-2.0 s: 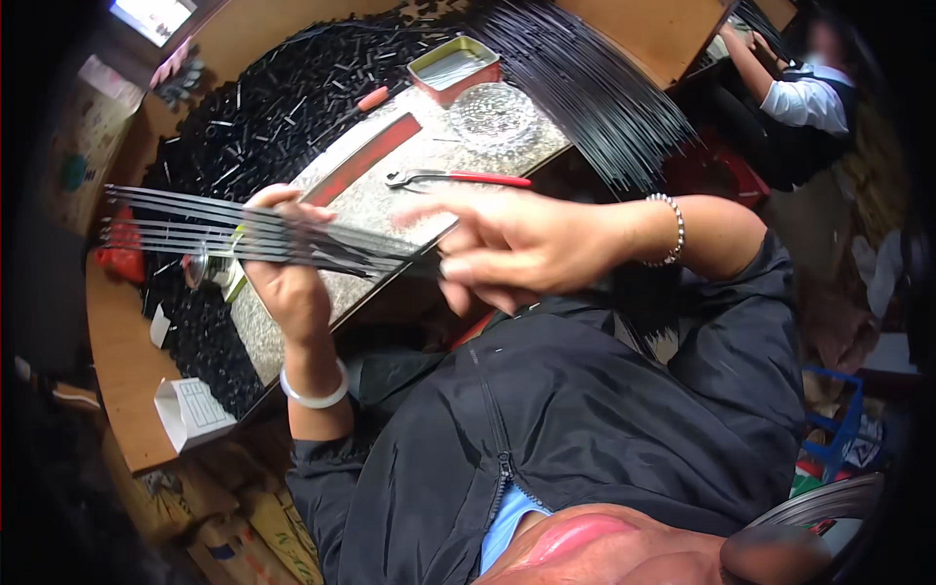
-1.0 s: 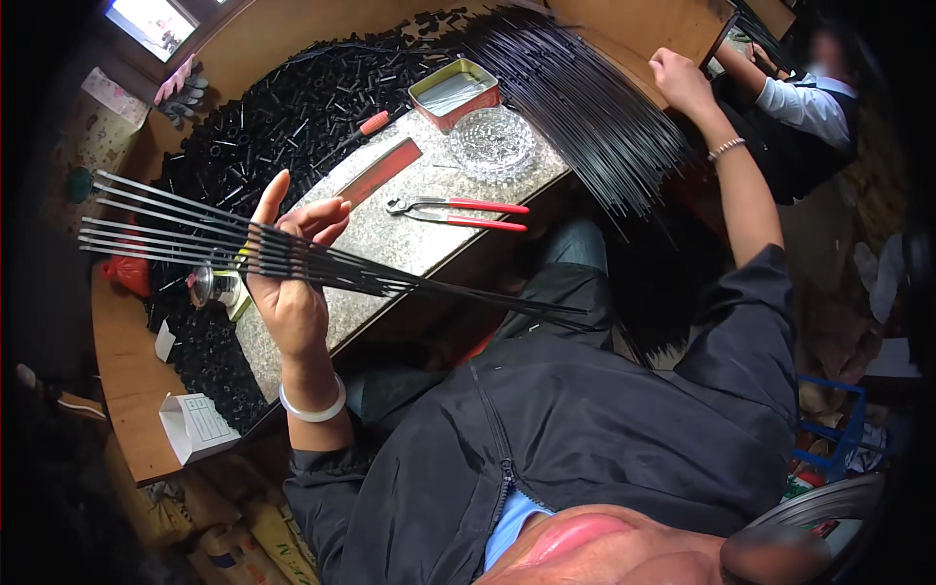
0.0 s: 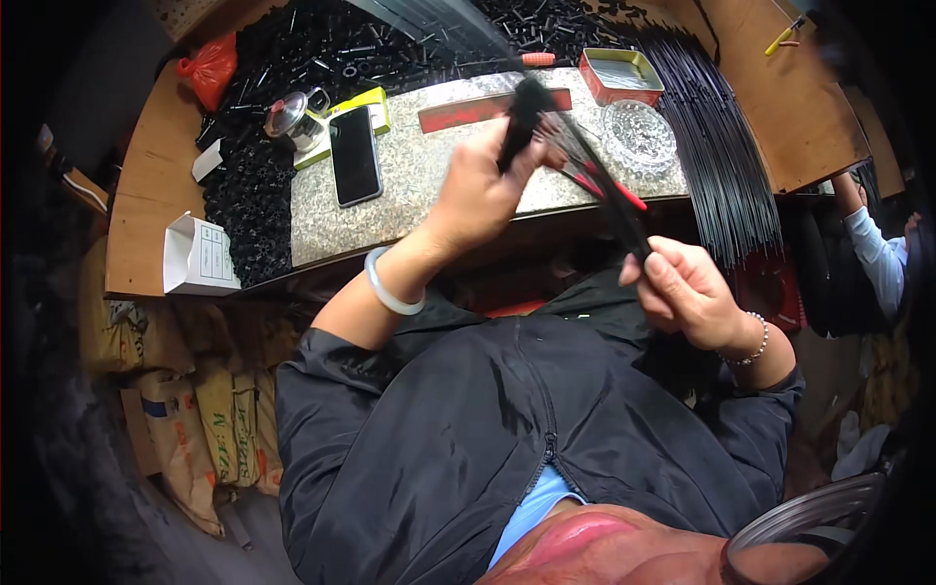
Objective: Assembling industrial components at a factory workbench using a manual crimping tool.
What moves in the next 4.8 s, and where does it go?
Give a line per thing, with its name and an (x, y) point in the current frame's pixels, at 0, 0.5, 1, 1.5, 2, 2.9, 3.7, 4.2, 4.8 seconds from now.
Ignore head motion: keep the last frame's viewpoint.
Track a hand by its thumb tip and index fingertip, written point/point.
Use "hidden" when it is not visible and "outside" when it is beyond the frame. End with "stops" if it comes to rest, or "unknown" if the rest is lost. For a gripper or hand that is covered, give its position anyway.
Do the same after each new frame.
bundle of black metal umbrella ribs: (548, 124) (478, 137) (493, 174) (506, 206) (519, 223) (513, 233) stops
thin silver wire: hidden hidden hidden hidden hidden hidden hidden (517, 69) (490, 91)
left hand: (538, 149)/(550, 130) (468, 127)/(466, 72) (517, 231)/(548, 208) (524, 238)/(561, 216) (524, 233)/(563, 216) (517, 226)/(562, 215) stops
right hand: (651, 258)/(628, 282) (551, 238)/(549, 239) (558, 264)/(554, 248) (616, 70)/(619, 63) (611, 49)/(616, 47) (510, 86)/(527, 85) (491, 115)/(513, 122) (525, 72)/(525, 63) (508, 87)/(515, 87)

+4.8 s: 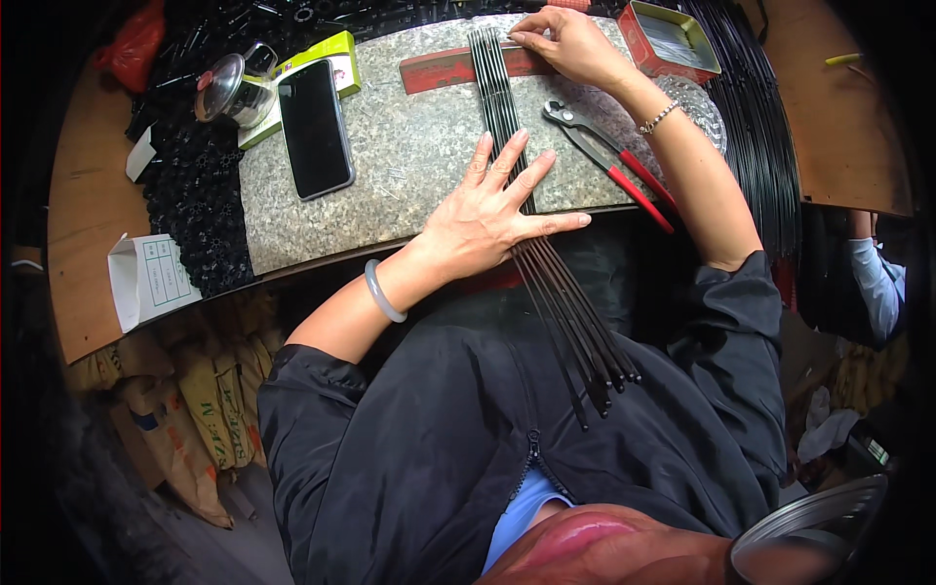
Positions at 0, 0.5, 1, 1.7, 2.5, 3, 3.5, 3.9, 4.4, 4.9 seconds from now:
bundle of black metal umbrella ribs: (526, 234) (527, 235) (528, 234) (527, 233) (516, 212) (522, 209) stops
thin silver wire: hidden hidden hidden hidden hidden hidden (526, 13) (500, 35) (493, 35) (486, 36)
right hand: (529, 36)/(535, 34) (527, 35)/(534, 35) (527, 35)/(530, 33) (518, 37)/(513, 24) outside (649, 34)/(651, 27) (554, 10)/(555, 11) (519, 26)/(530, 25) (509, 25)/(523, 24) (501, 27)/(512, 25)

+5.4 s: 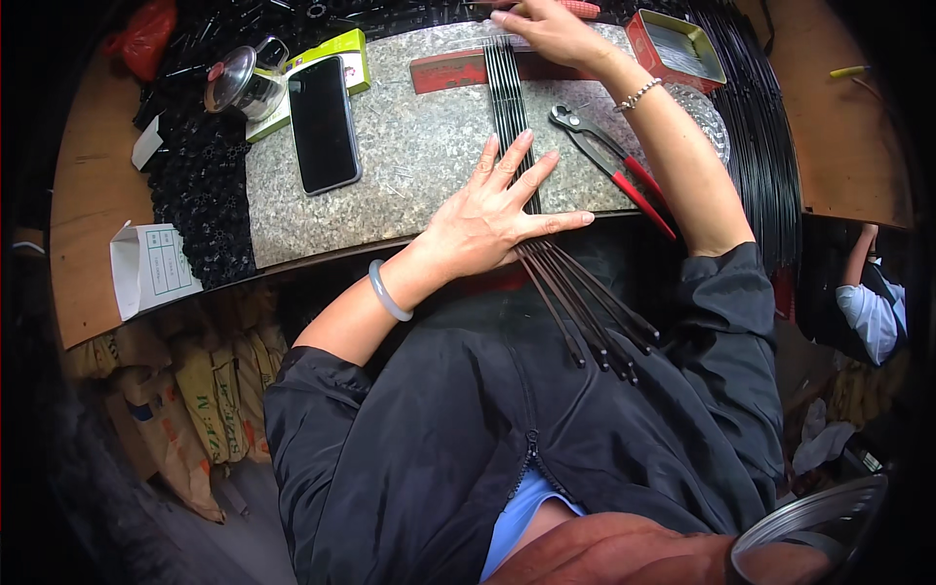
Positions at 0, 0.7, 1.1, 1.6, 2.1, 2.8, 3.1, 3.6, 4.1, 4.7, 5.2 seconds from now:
bundle of black metal umbrella ribs: (531, 212) (549, 201) (570, 220) (562, 247) (559, 243) (546, 235) (543, 236) (536, 214) (559, 228) (594, 368) (574, 220)
thin silver wire: hidden hidden hidden (668, 314) (655, 317) (611, 321) (601, 336) (572, 272) hidden hidden hidden
left hand: (540, 237)/(591, 219) (599, 273)/(642, 226) (602, 292)/(661, 257) (609, 299)/(633, 281) (600, 300)/(620, 279) (593, 317)/(612, 273) (595, 322)/(606, 280) (594, 299)/(613, 262) (520, 202)/(531, 122) (515, 324)/(502, 328) (736, 376)/(802, 208)
right hand: (508, 13)/outside (660, 45)/(666, 43) (703, 33)/(706, 29) (700, 317)/(714, 324) (699, 312)/(707, 326) (661, 316)/(667, 316) (657, 325)/(667, 330) (627, 383)/(724, 318) (581, 251)/(589, 259) (579, 455)/(639, 426) (532, 271)/(521, 270)

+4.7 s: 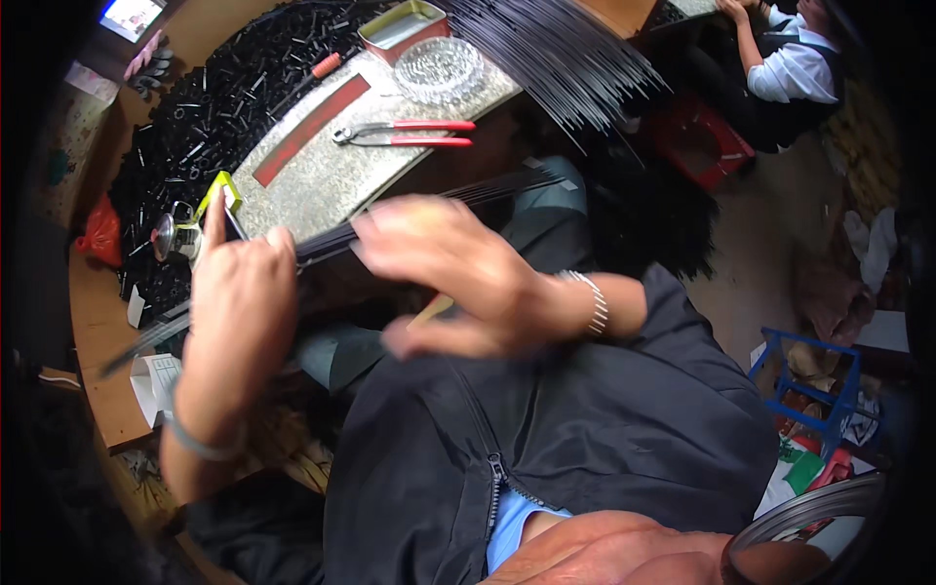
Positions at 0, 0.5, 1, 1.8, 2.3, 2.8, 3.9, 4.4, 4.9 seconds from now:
bundle of black metal umbrella ribs: (336, 241) (376, 187) (412, 199) (440, 293) (437, 287) (449, 301) (434, 323) stops
thin silver wire: hidden hidden hidden (414, 164) (416, 162) (416, 164) (377, 199) stops
thin silver wire: hidden hidden hidden (421, 166) (425, 163) (426, 166) (382, 207) stops
black plastic stepped top cap: hidden hidden hidden hidden hidden (247, 130) (309, 229) stops
left hand: (278, 247)/(282, 257) (264, 144)/(204, 98) (290, 267)/(379, 172) (199, 161)/(196, 159) (263, 124)/(256, 116) (258, 124)/(258, 127) (334, 209)/(347, 183) (340, 209)/(360, 201) (343, 205)/(359, 199)
right hand: (407, 333)/(376, 252) (373, 242)/(371, 248) (400, 187)/(378, 212) (399, 180)/(393, 211) (401, 176)/(395, 209) (402, 191)/(399, 211) (382, 234)/(370, 237) (382, 232)/(378, 243) (382, 233)/(380, 245)

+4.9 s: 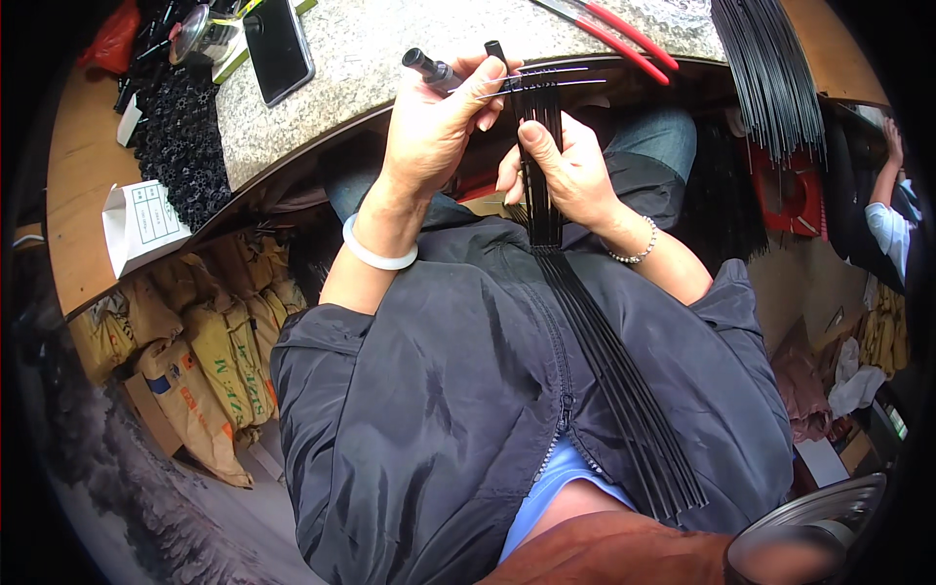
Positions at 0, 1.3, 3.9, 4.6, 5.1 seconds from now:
thin silver wire: (541, 70) (547, 71) hidden (522, 71) (526, 72)
thin silver wire: (544, 85) (546, 85) hidden (524, 80) (529, 80)
black plastic stepped top cap: (431, 69) (425, 97) (495, 18) (493, 20) (498, 25)
black plastic runner sleeve: (499, 61) (501, 67) hidden (512, 104) (514, 106)
left hand: (500, 63)/(516, 65) (506, 94)/(503, 59) (512, 21)/(516, 18) (496, 21)/(514, 18) (496, 45)/(517, 41)

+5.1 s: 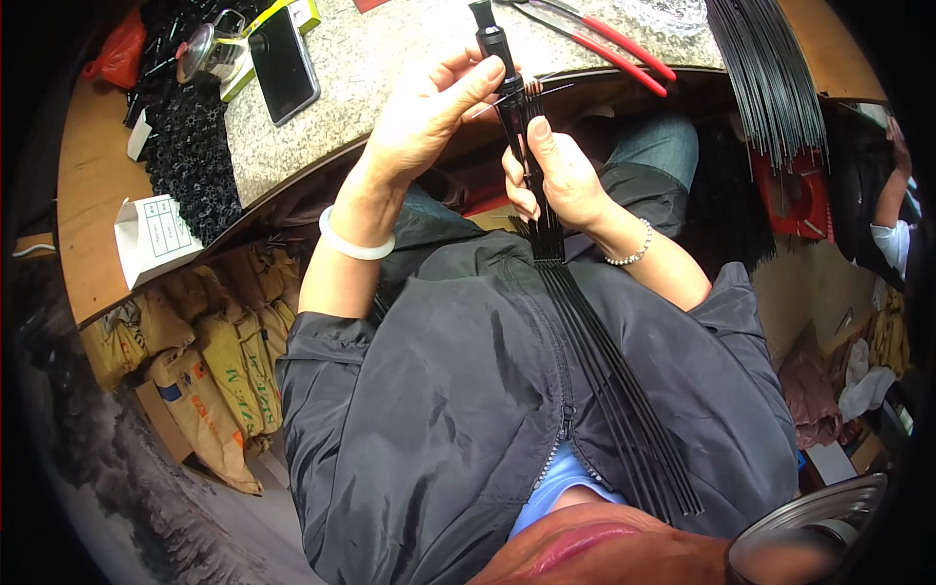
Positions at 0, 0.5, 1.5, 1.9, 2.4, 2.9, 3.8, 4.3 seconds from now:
bundle of black metal umbrella ribs: (550, 263) (551, 265) (552, 266) (548, 268) (546, 270) (564, 291) (504, 103) (494, 34)
thin silver wire: (524, 91) (525, 89) (534, 98) (536, 103) (547, 113) hidden hidden hidden
thin silver wire: (526, 99) (529, 100) (535, 105) (535, 109) (541, 125) hidden hidden hidden
black plastic stepped top cap: (494, 45) (496, 48) (505, 63) (515, 64) (531, 80) (577, 140) hidden hidden
left hand: (492, 66)/(514, 60) (509, 73)/(510, 67) (503, 91)/(505, 69) (528, 138)/(519, 78) (533, 152)/(533, 92) (538, 202)/(551, 166) (457, 127)/(451, 45) (529, 222)/(458, 123)
right hand: (539, 115)/(515, 179) (541, 118)/(515, 183) (549, 120)/(522, 188) (554, 130)/(528, 193) (560, 140)/(535, 201) (569, 189)/(530, 222) (533, 63)/(488, 118) (509, 38)/(483, 90)

